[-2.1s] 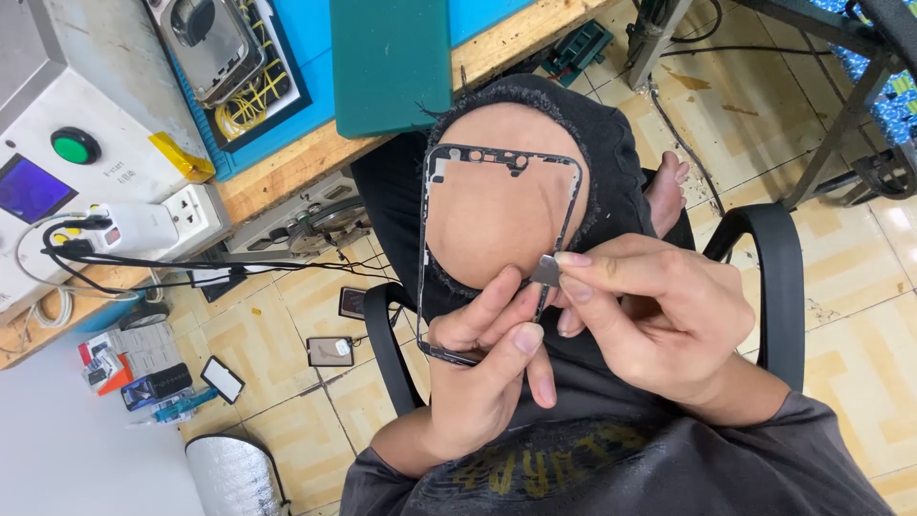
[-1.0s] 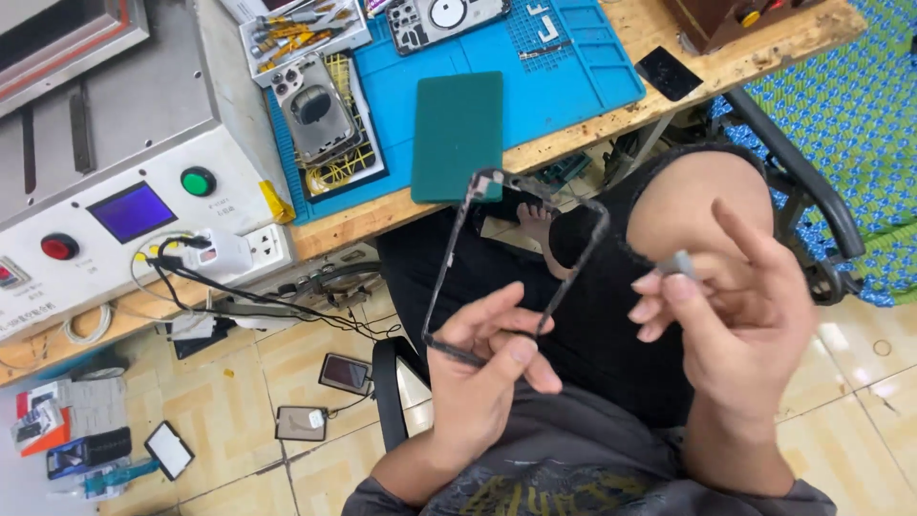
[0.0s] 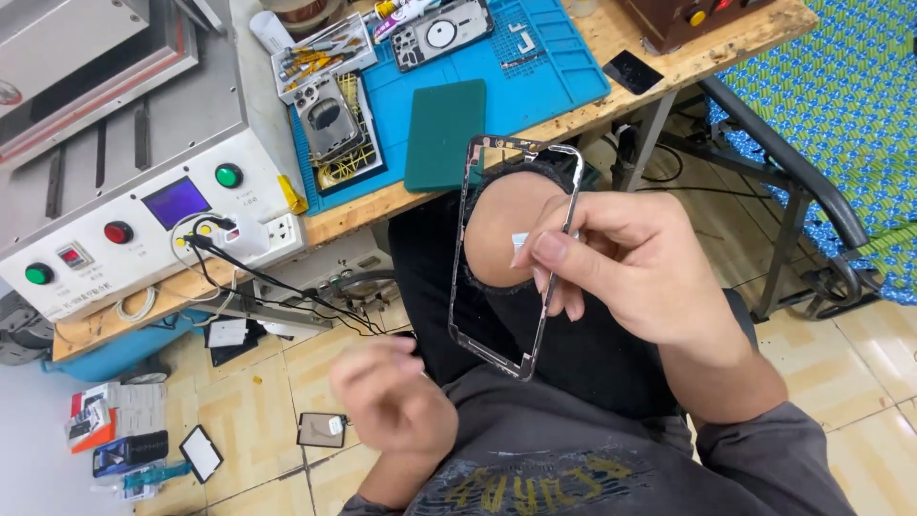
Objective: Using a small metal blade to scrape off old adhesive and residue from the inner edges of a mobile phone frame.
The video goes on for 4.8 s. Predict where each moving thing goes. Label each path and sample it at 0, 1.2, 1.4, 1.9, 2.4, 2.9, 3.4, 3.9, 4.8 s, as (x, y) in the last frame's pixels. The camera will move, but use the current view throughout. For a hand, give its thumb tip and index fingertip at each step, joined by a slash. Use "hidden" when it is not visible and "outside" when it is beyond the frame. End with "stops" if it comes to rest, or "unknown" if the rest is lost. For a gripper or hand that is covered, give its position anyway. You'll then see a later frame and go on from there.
black rectangular phone frame: (513, 252) (480, 229) (500, 231) (493, 246) (498, 239) stops
small metal blade: (520, 244) (587, 255) (580, 257) (564, 262) (544, 255) stops
left hand: (408, 397)/(413, 363) (515, 293)/(524, 247) (520, 296)/(530, 246) (513, 307)/(523, 261) (512, 305)/(530, 260) stops
right hand: (538, 240)/(542, 276) (609, 245)/(589, 244) (598, 240)/(582, 239) (563, 258)/(567, 253) (551, 255)/(561, 238) (551, 257)/(566, 242) stops

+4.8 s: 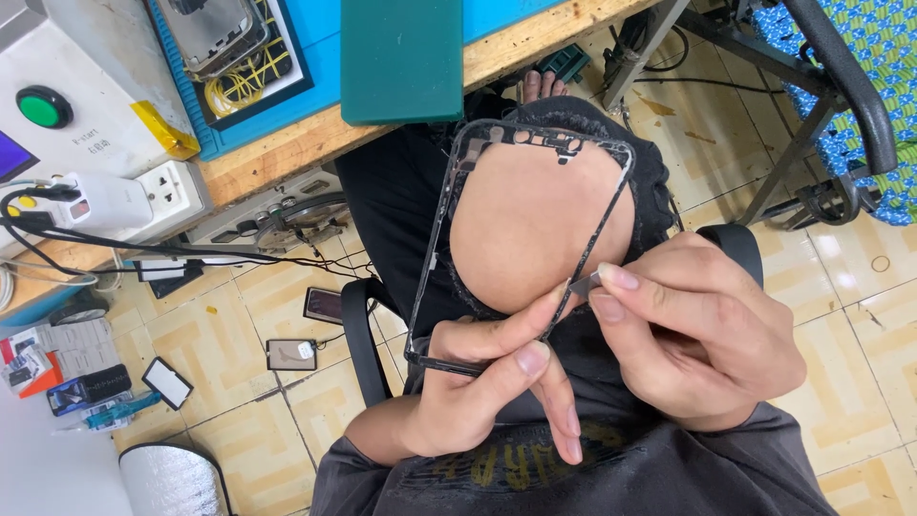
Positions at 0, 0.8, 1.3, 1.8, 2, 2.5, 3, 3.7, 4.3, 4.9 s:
black rectangular phone frame: (512, 249) (513, 242) (514, 241) (515, 234) (517, 232) (518, 232) (518, 238) (517, 234) (533, 263) (537, 250)
small metal blade: (585, 285) (582, 283) (586, 281) (577, 289) (578, 287) (573, 290) (587, 284) (586, 270) (613, 254) (633, 253)
left hand: (536, 358)/(559, 294) (531, 356)/(555, 289) (534, 357)/(558, 289) (532, 358)/(560, 283) (533, 354)/(561, 283) (537, 351)/(565, 281) (529, 368)/(562, 288) (526, 349)/(526, 342) (542, 339)/(544, 330) (568, 341)/(580, 320)
right hand: (596, 288)/(621, 275) (590, 284)/(614, 270) (598, 279)/(623, 266) (587, 292)/(611, 276) (590, 288)/(616, 276) (582, 291)/(607, 279) (598, 284)/(624, 271) (592, 263)/(586, 243) (623, 252)/(617, 231) (653, 252)/(664, 229)

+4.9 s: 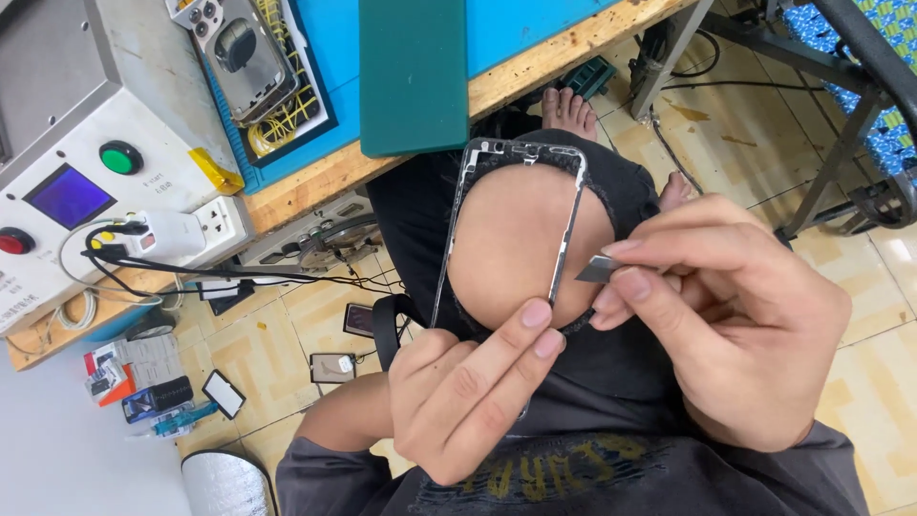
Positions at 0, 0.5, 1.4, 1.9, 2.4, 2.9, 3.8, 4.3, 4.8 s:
small metal blade: (598, 269) (565, 261) (570, 271) (571, 268) (575, 263) (575, 269) (574, 276) (576, 274) (573, 281)
left hand: (534, 351)/(545, 333) (524, 348)/(537, 325) (548, 338)/(550, 326) (545, 343)/(549, 324) (542, 334)/(551, 324) (544, 340)/(555, 321) (556, 327)/(549, 323) (553, 331)/(552, 318) (540, 318)/(548, 326)
right hand: (616, 269)/(625, 247) (585, 257)/(583, 237) (587, 255)/(588, 245) (590, 256)/(589, 241) (592, 255)/(595, 238) (591, 253)/(592, 242) (588, 260)/(589, 250) (592, 261)/(590, 246) (591, 272)/(587, 254)

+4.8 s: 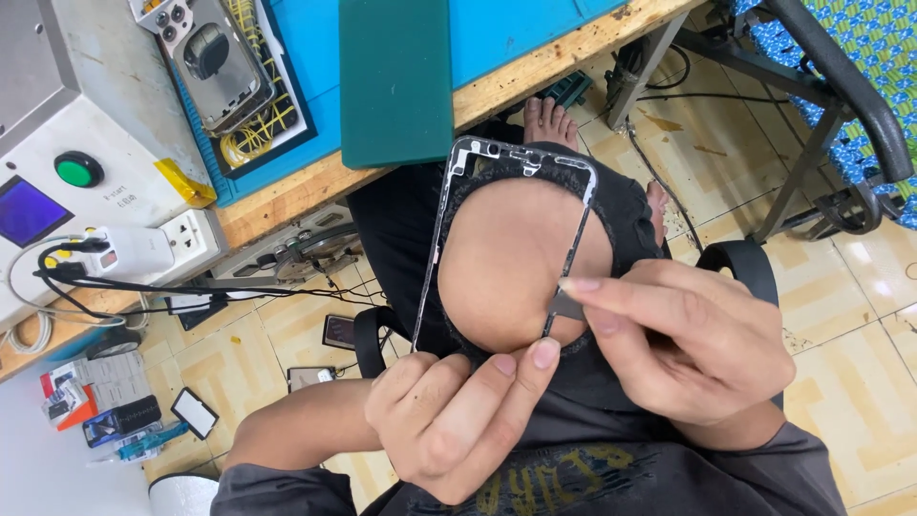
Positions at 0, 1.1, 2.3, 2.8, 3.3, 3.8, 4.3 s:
small metal blade: (567, 302) (582, 285) (575, 278) (579, 275) (578, 278) (570, 299) (565, 306)
left hand: (534, 340)/(543, 350) (528, 376)/(549, 345) (527, 372)/(541, 356) (535, 382)/(546, 361) (533, 381)/(544, 361) (526, 380)/(540, 364) (523, 384)/(538, 362)
right hand: (586, 292)/(582, 275) (603, 277)/(600, 263) (600, 270)/(597, 255) (602, 267)/(598, 252) (601, 268)/(597, 253) (590, 288)/(583, 277) (584, 293)/(577, 281)

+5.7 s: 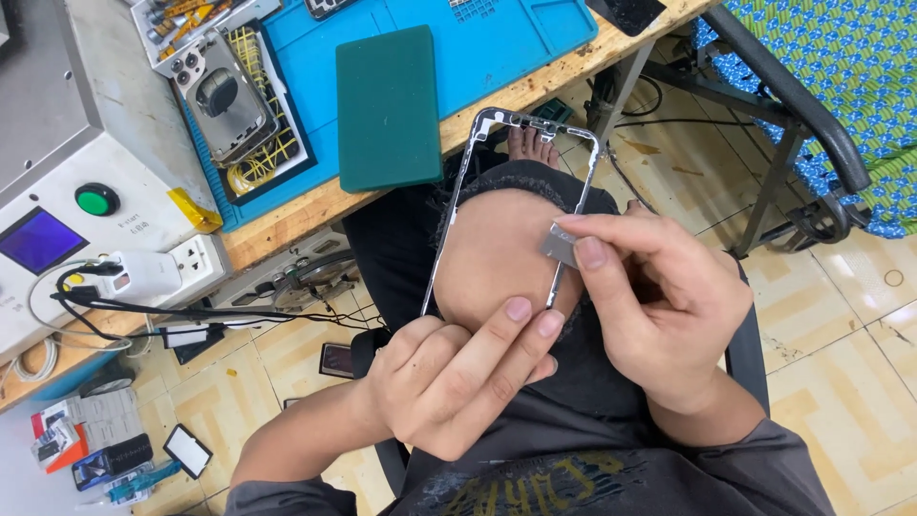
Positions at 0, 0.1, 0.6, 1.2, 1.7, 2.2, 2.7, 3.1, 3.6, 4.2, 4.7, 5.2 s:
black rectangular phone frame: (507, 238) (508, 235) (481, 225) stops
small metal blade: (560, 245) (565, 242) (541, 237) (538, 240) (539, 239) (536, 243) (536, 246) (533, 253) (530, 251) (525, 255) (524, 257) (527, 262)
left hand: (550, 362)/(551, 320) (554, 375)/(551, 320) (527, 367)/(526, 315) (526, 364)/(525, 315) (526, 364)/(525, 315) (525, 359)/(523, 316) (525, 361)/(524, 313) stops
right hand: (582, 237)/(571, 219) (590, 235)/(578, 217) (563, 227)/(551, 219) (558, 231)/(548, 218) (562, 232)/(555, 217) (557, 231)/(553, 220) (560, 240)/(557, 223) (556, 245)/(552, 233) (550, 241)/(546, 230) (547, 245)/(536, 233) (543, 250)/(535, 241) (550, 254)/(542, 244)

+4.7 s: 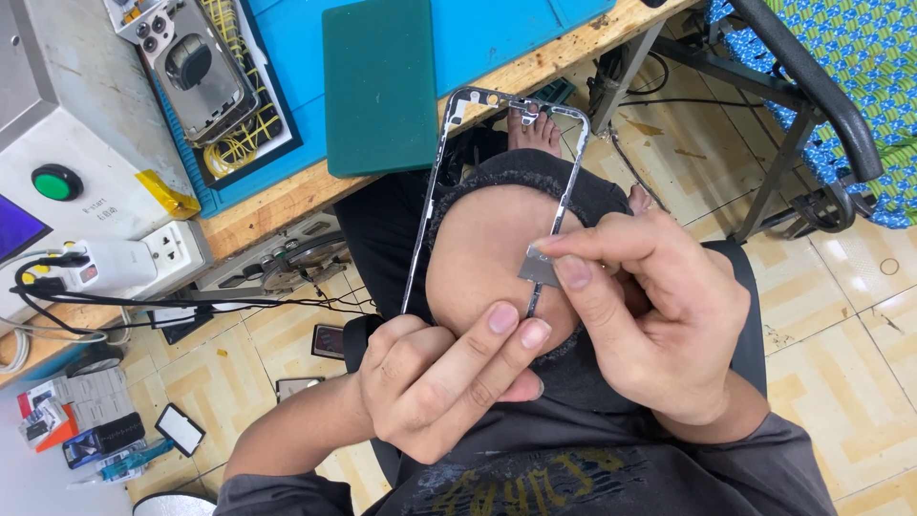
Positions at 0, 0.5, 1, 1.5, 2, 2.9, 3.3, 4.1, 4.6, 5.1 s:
black rectangular phone frame: (493, 225) (492, 227) (493, 230) (490, 230) (487, 230) (489, 225) (505, 230) (562, 382) (456, 303) (462, 305)
small metal blade: (539, 265) (542, 270) (548, 271) (553, 275) (553, 277) (550, 288) hidden hidden (611, 375) (537, 365)
left hand: (535, 377)/(532, 330) (530, 383)/(534, 329) (535, 379)/(531, 358) (531, 369)/(547, 360) (523, 373)/(546, 358) (520, 362)/(543, 357) (565, 400)/(577, 374) (560, 492)/(557, 391) (523, 449)/(514, 372) (526, 440)/(519, 388)
right hand: (561, 258)/(551, 247) (567, 262)/(559, 251) (574, 265)/(569, 251) (581, 266)/(572, 255) (582, 270)/(574, 259) (575, 279)/(567, 267) (697, 247)/(664, 258) outside/(691, 508) (598, 363)/(602, 347) (555, 359)/(561, 343)

